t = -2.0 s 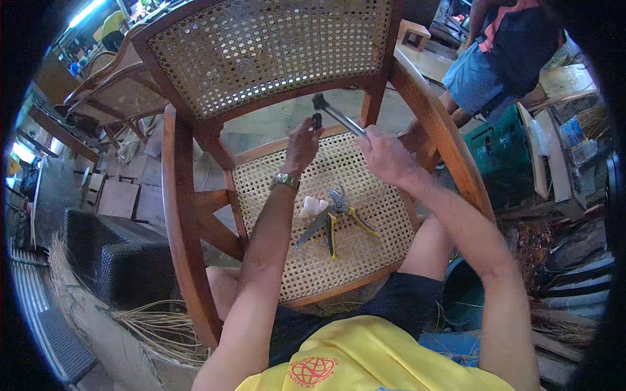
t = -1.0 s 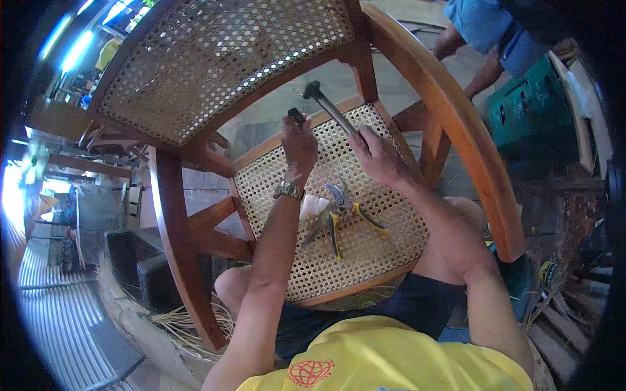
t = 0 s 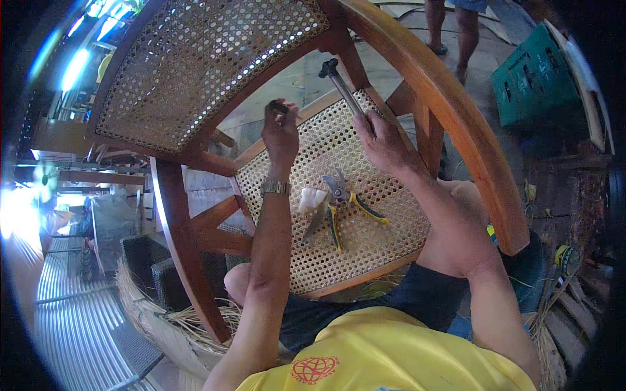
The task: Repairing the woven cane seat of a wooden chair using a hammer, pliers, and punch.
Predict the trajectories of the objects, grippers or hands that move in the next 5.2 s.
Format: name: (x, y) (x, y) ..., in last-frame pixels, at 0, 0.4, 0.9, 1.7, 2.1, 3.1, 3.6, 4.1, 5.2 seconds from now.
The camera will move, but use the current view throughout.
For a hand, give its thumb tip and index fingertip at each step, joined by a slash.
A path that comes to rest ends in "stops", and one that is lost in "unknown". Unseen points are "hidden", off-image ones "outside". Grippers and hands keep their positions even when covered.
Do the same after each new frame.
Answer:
metal-shafted hammer: (348, 97) (347, 98) (345, 99) (306, 78) (297, 85) (358, 102) stops
black-handled punch: (282, 109) (276, 108) (282, 104) (297, 99) (301, 98) (294, 107) (294, 109) (275, 97) (283, 98)
left hand: (296, 108)/(284, 101) (287, 105)/(277, 102) (294, 103)/(283, 100) (307, 103)/(297, 100) (310, 103)/(300, 101) (304, 109)/(302, 101) (302, 103)/(290, 109) (290, 98)/(281, 97) (295, 98)/(286, 99)
right hand: (357, 118)/(362, 128) (357, 120)/(363, 129) (356, 121)/(363, 130) (329, 125)/(342, 125) (321, 122)/(335, 115) (370, 121)/(375, 130) (364, 120)/(366, 135) (366, 117)/(369, 131) (365, 119)/(371, 132)

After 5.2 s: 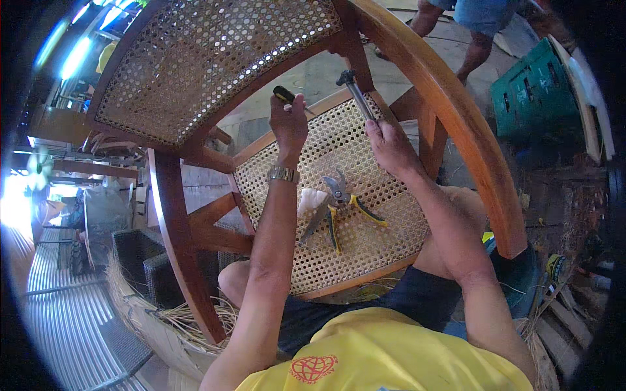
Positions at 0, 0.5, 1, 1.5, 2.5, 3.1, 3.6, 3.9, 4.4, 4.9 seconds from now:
metal-shafted hammer: (361, 104) (355, 111) (316, 89) (325, 101) (361, 110) (358, 111) (359, 109) (366, 107) (366, 109) (339, 76)
black-handled punch: (288, 97) (297, 97) (306, 94) (308, 95) (302, 96) (304, 101) (301, 99) (287, 96) (303, 96) (313, 91)
left hand: (300, 98)/(291, 98) (309, 100)/(303, 96) (315, 100)/(306, 97) (318, 102)/(307, 98) (308, 98)/(300, 83) (322, 106)/(312, 101) (313, 103)/(302, 100) (301, 95)/(287, 98) (312, 98)/(301, 98) (322, 99)/(312, 95)
right hand: (369, 122)/(373, 136) (365, 128)/(370, 138) (339, 117)/(350, 118) (344, 120)/(356, 119) (370, 128)/(376, 137) (368, 129)/(373, 139) (369, 129)/(373, 140) (375, 127)/(378, 137) (376, 130)/(380, 139) (356, 117)/(365, 119)

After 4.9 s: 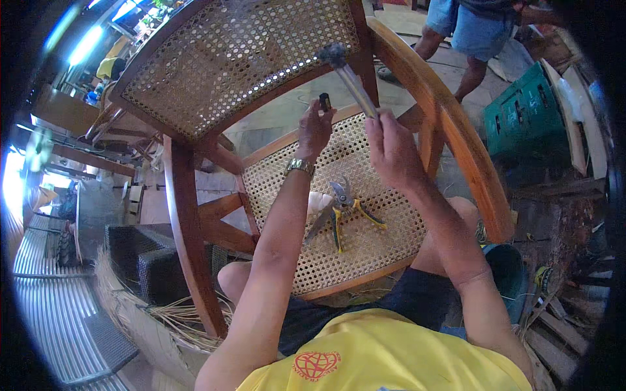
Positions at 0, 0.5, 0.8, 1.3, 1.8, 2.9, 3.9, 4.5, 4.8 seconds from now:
metal-shafted hammer: (357, 90) (348, 110) (375, 134) (368, 125) (371, 121) (375, 121) (364, 90) (354, 110) (349, 118)
right hand: (369, 126)/(375, 130) (361, 123)/(371, 124) (381, 144)/(386, 144) (374, 140)/(379, 151) (377, 140)/(382, 153) (381, 139)/(384, 152) (372, 126)/(377, 130) (366, 131)/(374, 129) (367, 137)/(375, 139)

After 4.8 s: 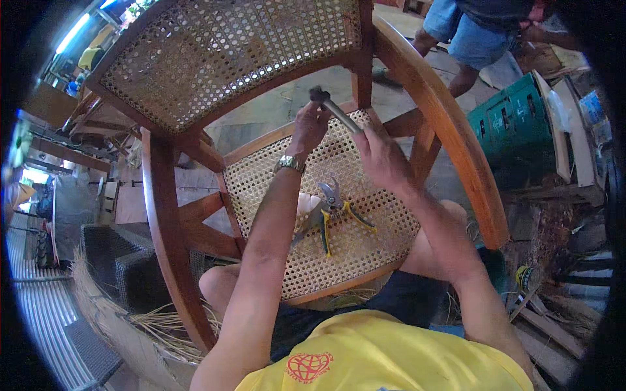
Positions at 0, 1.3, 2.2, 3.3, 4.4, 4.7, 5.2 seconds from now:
metal-shafted hammer: (343, 117) (373, 121) (378, 119) (358, 98) (370, 113) (372, 117) (375, 115)
black-handled punch: (321, 107) (318, 102) (309, 93) (329, 99) (328, 101) (326, 97) (325, 102)
left hand: (329, 110)/(327, 104) (325, 103)/(311, 101) (323, 91)/(308, 94) (338, 104)/(328, 100) (334, 105)/(328, 98) (334, 103)/(323, 99) (335, 110)/(329, 100)
right hand: (361, 138)/(368, 140) (380, 139)/(378, 150) (383, 137)/(382, 142) (370, 120)/(379, 123) (379, 134)/(378, 144) stops

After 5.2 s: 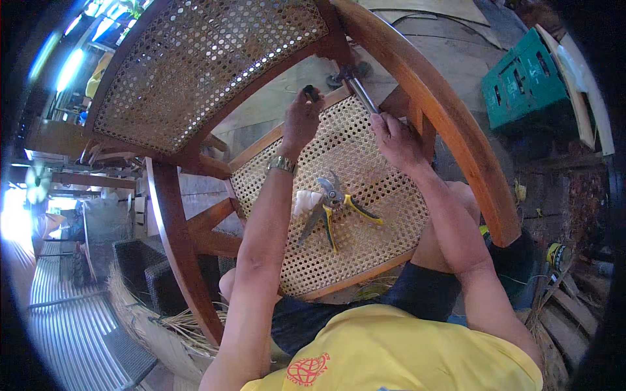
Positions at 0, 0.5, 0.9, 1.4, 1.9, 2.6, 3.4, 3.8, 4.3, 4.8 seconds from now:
metal-shafted hammer: (365, 99) (367, 99) (365, 100) (345, 66) (347, 89) (369, 110) (375, 104) (376, 105) (363, 100) (346, 86)
black-handled punch: (312, 95) (306, 87) (303, 92) (319, 87) (322, 89) (321, 92) (307, 85) (302, 87) (328, 86) (327, 86)
left hand: (323, 101)/(316, 92) (318, 89)/(306, 89) (315, 95)/(306, 94) (327, 92)/(315, 77) (330, 96)/(321, 90) (334, 91)/(319, 92) (321, 87)/(303, 89) (316, 88)/(300, 89) (333, 93)/(324, 85) (334, 98)/(326, 88)
right hand: (375, 117)/(378, 126) (375, 118)/(378, 126) (375, 120)/(378, 130) (359, 104)/(367, 104) (366, 119)/(375, 115) (376, 130)/(380, 140) (380, 125)/(381, 137) (381, 125)/(382, 138) (374, 125)/(381, 133) (367, 119)/(374, 106)

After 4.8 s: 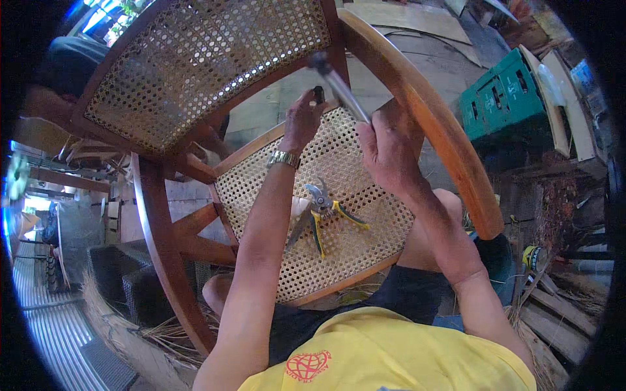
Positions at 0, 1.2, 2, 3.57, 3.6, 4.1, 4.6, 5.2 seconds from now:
metal-shafted hammer: (345, 96) (366, 122) (371, 114) (367, 116) (366, 116) (365, 117) (362, 118) (345, 103)
black-handled punch: (319, 96) (316, 96) (314, 98) (323, 92) (321, 91) (301, 92) (307, 95) (322, 94)
left hand: (325, 107)/(318, 97) (326, 104)/(317, 97) (326, 103)/(314, 99) (331, 100)/(325, 92) (330, 99)/(324, 92) (314, 95)/(309, 93) (317, 98)/(311, 95) (329, 102)/(321, 92)
right hand: (363, 127)/(369, 116) (368, 133)/(362, 149) (373, 131)/(366, 146) (371, 138)/(373, 144) (371, 140)/(373, 144) (373, 140)/(376, 145) (370, 141)/(374, 148) (360, 121)/(369, 119)

